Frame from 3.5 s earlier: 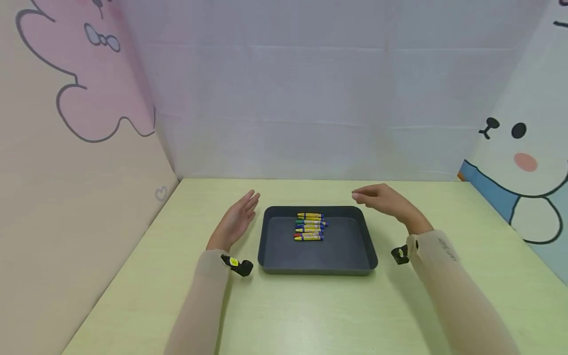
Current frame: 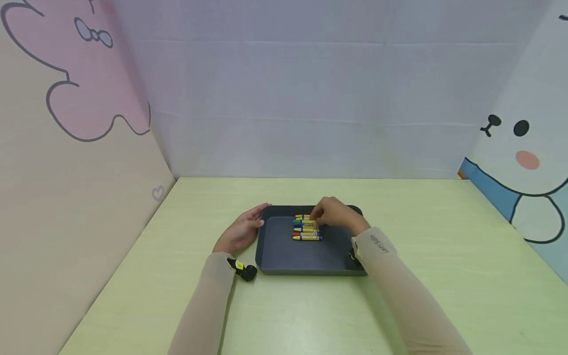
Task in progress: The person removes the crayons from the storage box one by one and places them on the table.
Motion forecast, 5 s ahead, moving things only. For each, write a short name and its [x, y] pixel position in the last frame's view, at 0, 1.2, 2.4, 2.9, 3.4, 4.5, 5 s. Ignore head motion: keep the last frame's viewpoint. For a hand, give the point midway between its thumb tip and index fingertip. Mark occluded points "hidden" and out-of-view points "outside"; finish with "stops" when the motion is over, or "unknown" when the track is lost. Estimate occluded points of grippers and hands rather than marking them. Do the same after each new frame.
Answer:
green crayon: [306, 223] [333, 210] [374, 209] [377, 214] stops
right hand: [310, 223] [340, 211] [381, 211] [383, 215] [382, 216] [382, 214] [371, 204]

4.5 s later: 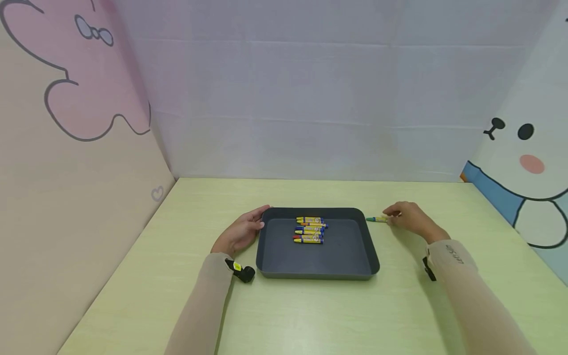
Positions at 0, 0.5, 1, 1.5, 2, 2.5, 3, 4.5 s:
right hand: [384, 216] [373, 207] [352, 206] [335, 214] [324, 230] [317, 234] [316, 239] [315, 243]

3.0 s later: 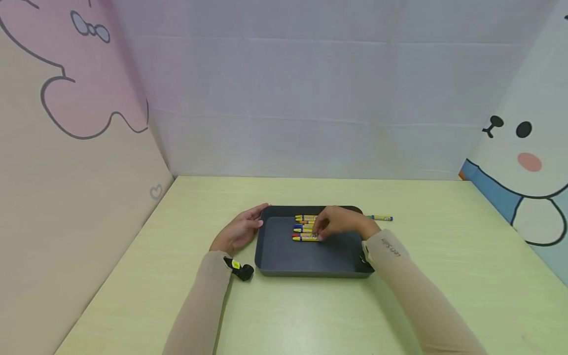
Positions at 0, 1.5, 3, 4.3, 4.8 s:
yellow crayon: [306, 239] [306, 239] [308, 239] [335, 221] [353, 216]
right hand: [315, 237] [314, 241] [315, 237] [343, 221] [361, 218]

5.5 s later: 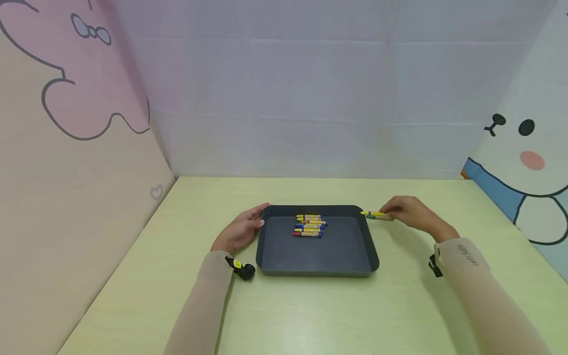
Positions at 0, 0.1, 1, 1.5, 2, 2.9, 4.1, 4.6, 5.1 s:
right hand: [383, 215] [385, 215] [388, 221] [387, 222] [387, 222] [387, 221] [342, 208] [324, 216] [318, 226]

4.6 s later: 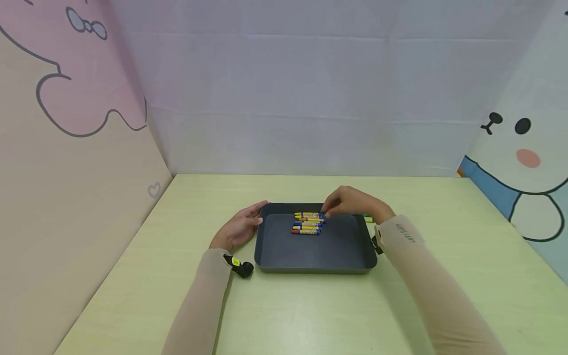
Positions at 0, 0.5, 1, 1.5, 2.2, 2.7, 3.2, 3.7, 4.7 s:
red crayon: [305, 232] [305, 232] [305, 232] [305, 233] [305, 234] [307, 230] [322, 222] [343, 216] [378, 212]
right hand: [323, 214] [316, 224] [313, 231] [311, 235] [311, 236] [315, 231] [331, 223] [352, 217] [385, 214]

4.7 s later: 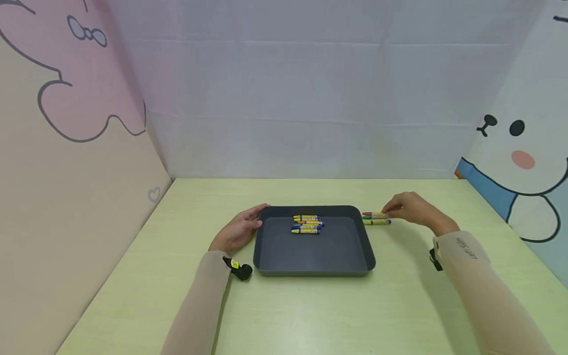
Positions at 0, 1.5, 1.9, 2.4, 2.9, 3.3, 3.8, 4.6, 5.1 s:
right hand: [383, 216] [384, 224] [384, 224] [384, 224] [384, 221] [376, 214] [361, 207] [324, 209] [314, 219]

